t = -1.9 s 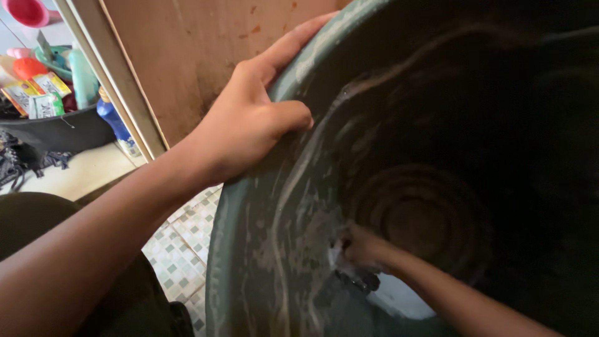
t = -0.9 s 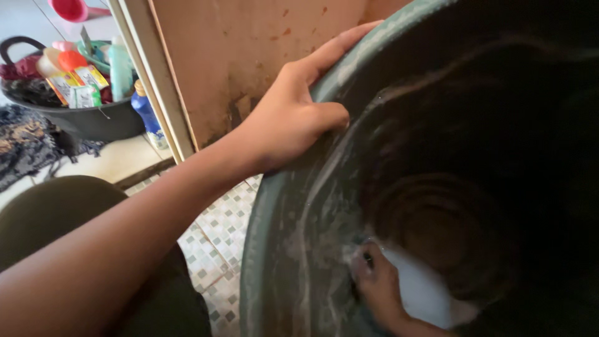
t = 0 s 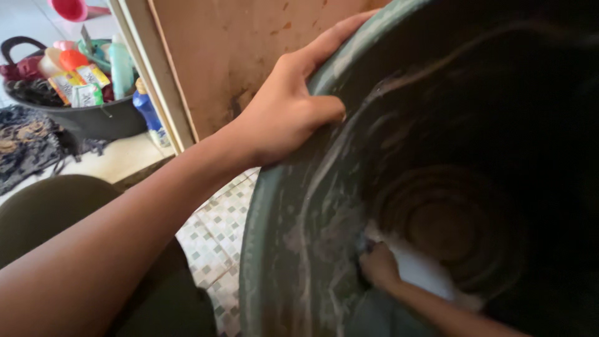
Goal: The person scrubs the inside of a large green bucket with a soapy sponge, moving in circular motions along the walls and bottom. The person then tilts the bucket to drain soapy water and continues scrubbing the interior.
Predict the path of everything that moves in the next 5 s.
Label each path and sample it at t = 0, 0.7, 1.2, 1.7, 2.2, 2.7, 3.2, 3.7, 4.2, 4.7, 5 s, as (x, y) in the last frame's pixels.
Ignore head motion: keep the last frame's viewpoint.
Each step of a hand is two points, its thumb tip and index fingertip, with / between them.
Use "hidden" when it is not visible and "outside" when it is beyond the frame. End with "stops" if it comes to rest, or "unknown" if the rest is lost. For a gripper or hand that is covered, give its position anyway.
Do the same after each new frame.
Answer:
large green bucket: (443, 192) (448, 184) (467, 200) (460, 194) (466, 185) (466, 186) (469, 188) (474, 188) (484, 178) (487, 172) (495, 174)
gray scrubbing sponge: (366, 247) (377, 252) (374, 226) (365, 235) (355, 228) (356, 230) (347, 219) (355, 219) stops
left hand: (334, 110)/(374, 13) (318, 165)/(300, 126) (332, 152)/(334, 117) (328, 151)/(335, 113) (323, 158)/(328, 120) (322, 160)/(328, 124) (321, 157)/(327, 118) (322, 153)/(325, 114) (319, 152)/(323, 121) (307, 147)/(311, 121) (309, 149)/(312, 121)
right hand: (363, 252)/(370, 247) (380, 256)/(383, 251) (372, 230)/(377, 224) (366, 247)/(369, 242) (353, 245)/(358, 235) (356, 247)/(360, 238) (349, 237)/(350, 226) (354, 233)/(357, 222) (351, 233)/(357, 224) (346, 225)/(353, 225) (348, 228)/(356, 225)

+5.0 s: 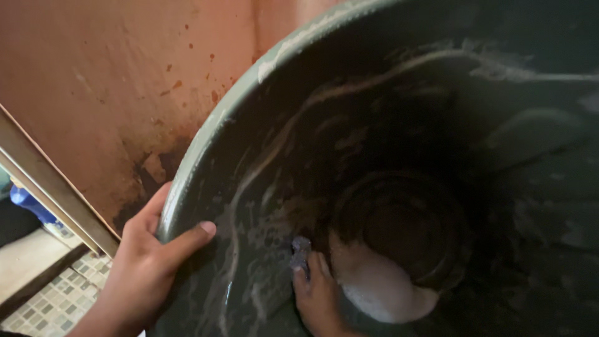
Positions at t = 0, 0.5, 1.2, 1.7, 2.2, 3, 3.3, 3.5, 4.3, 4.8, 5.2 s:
large green bucket: (395, 197) (405, 201) (412, 210) (413, 214) (419, 215) (415, 219) (414, 220) (412, 220) (405, 210) (405, 206) (403, 203)
gray scrubbing sponge: (300, 255) (304, 258) (308, 265) (309, 266) (321, 269) (323, 272) (308, 278) (310, 275) (304, 271) (304, 273) (314, 267)
left hand: (211, 229)/(211, 192) (215, 235)/(215, 196) (215, 244)/(216, 203) (217, 246)/(218, 202) (219, 249)/(220, 204) (215, 254)/(216, 198) (215, 253)/(218, 199) (215, 253)/(216, 198) (217, 243)/(220, 194) (216, 243)/(220, 196) (222, 241)/(224, 197)
right hand: (299, 269)/(307, 262) (302, 274)/(312, 260) (307, 281)/(315, 267) (307, 282)/(317, 268) (320, 281)/(327, 269) (321, 282)/(327, 272) (310, 295)/(313, 280) (311, 291)/(315, 273) (305, 295)/(310, 277) (304, 298)/(308, 276) (313, 281)/(317, 272)

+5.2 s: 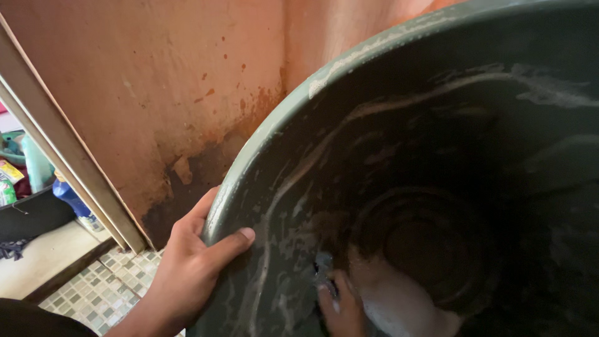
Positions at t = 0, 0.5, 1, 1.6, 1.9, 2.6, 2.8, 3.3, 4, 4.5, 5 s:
large green bucket: (418, 208) (416, 204) (421, 208) (415, 206) (414, 205) (415, 199) (416, 202) (413, 206) (405, 205) (404, 211) (403, 215)
gray scrubbing sponge: (324, 271) (313, 278) (309, 279) (305, 276) (309, 273) (295, 269) (321, 265) (315, 267) (317, 261) (319, 257) (325, 261)
left hand: (251, 233)/(253, 194) (248, 229)/(249, 189) (244, 233)/(242, 198) (242, 227)/(239, 191) (243, 228)/(241, 191) (246, 225)/(249, 190) (246, 227)/(248, 196) (247, 226)/(247, 194) (245, 225)/(246, 192) (248, 223)/(249, 192) (248, 222)/(248, 186)
right hand: (322, 285)/(327, 276) (317, 297)/(316, 288) (311, 299)/(308, 286) (311, 292)/(308, 288) (309, 287)/(313, 289) (302, 285)/(306, 281) (316, 277)/(321, 278) (313, 279)/(322, 270) (314, 270)/(317, 271) (316, 268)/(322, 274) (322, 264)/(324, 263)

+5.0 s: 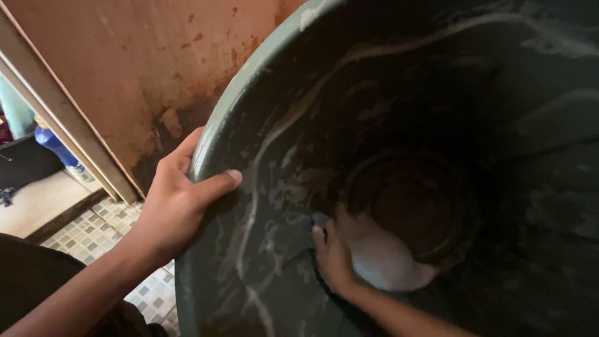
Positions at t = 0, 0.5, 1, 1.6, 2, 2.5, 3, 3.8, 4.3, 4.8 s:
large green bucket: (405, 175) (408, 176) (406, 184) (400, 188) (396, 189) (382, 189) (382, 193) (386, 194) (387, 188) (384, 187)
gray scrubbing sponge: (320, 223) (325, 223) (309, 209) (316, 212) (320, 214) (300, 215) (312, 210) (321, 216) (319, 211) (331, 220)
left hand: (237, 174)/(239, 137) (241, 174)/(242, 136) (238, 175)/(241, 138) (241, 173)/(242, 132) (240, 174)/(242, 128) (235, 171)/(234, 125) (233, 175)/(231, 136) (235, 173)/(234, 133) stops
right hand: (317, 225)/(319, 225) (321, 230)/(327, 230) (305, 225)/(308, 220) (308, 222)/(317, 218) (314, 221)/(320, 223) (302, 229)/(301, 231) (314, 211)/(313, 219) (318, 207)/(320, 213) (315, 208)/(314, 211) (331, 217)/(332, 216)

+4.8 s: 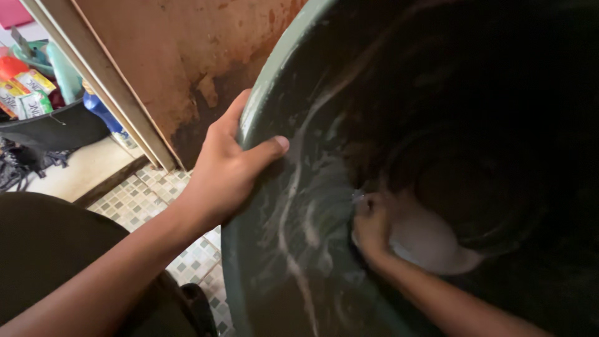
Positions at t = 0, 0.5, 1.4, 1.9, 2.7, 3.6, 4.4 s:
large green bucket: (440, 164) (440, 160) (443, 139) (442, 141) (441, 143) (439, 159) (466, 168)
gray scrubbing sponge: (361, 201) (362, 213) (377, 221) (383, 237) (372, 213) (377, 222) (338, 244)
left hand: (282, 142)/(280, 99) (275, 141)/(274, 101) (275, 141)/(270, 104) (280, 142)/(274, 100) (281, 139)/(278, 101) (278, 141)/(265, 90) (308, 119)/(291, 77)
right hand: (361, 199)/(362, 198) (358, 227)/(363, 220) (372, 211)/(374, 202) (378, 201)/(381, 194) (377, 208)/(385, 192) (379, 212)/(379, 204) (349, 257)/(345, 241)

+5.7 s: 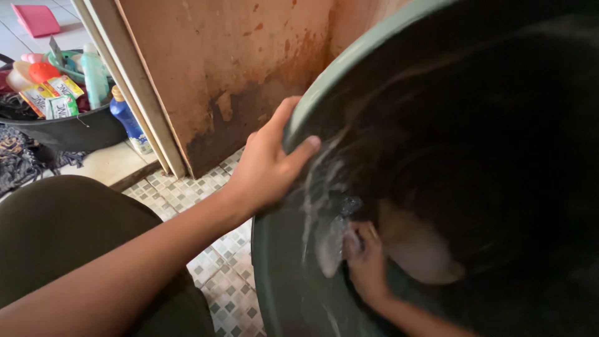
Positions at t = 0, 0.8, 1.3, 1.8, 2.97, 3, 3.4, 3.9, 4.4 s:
large green bucket: (452, 183) (442, 179) (454, 169) (448, 162) (448, 155) (449, 156) (451, 164) (442, 161) (456, 168)
gray scrubbing sponge: (347, 227) (355, 233) (357, 221) (363, 216) hidden hidden hidden hidden (373, 230)
left hand: (318, 141)/(308, 103) (314, 143)/(307, 111) (307, 147)/(297, 111) (302, 146)/(297, 113) (300, 139)/(294, 109) (301, 140)/(295, 109) (301, 137)/(293, 111) (306, 137)/(296, 111) (305, 134)/(295, 109)
right hand: (346, 233)/(345, 229) (352, 231)/(352, 228) (356, 220)/(357, 213) (357, 209)/(356, 207) (375, 196)/(377, 193) (374, 194)/(376, 191) (372, 208)/(375, 200) (386, 174)/(386, 170) (376, 233)/(374, 224)

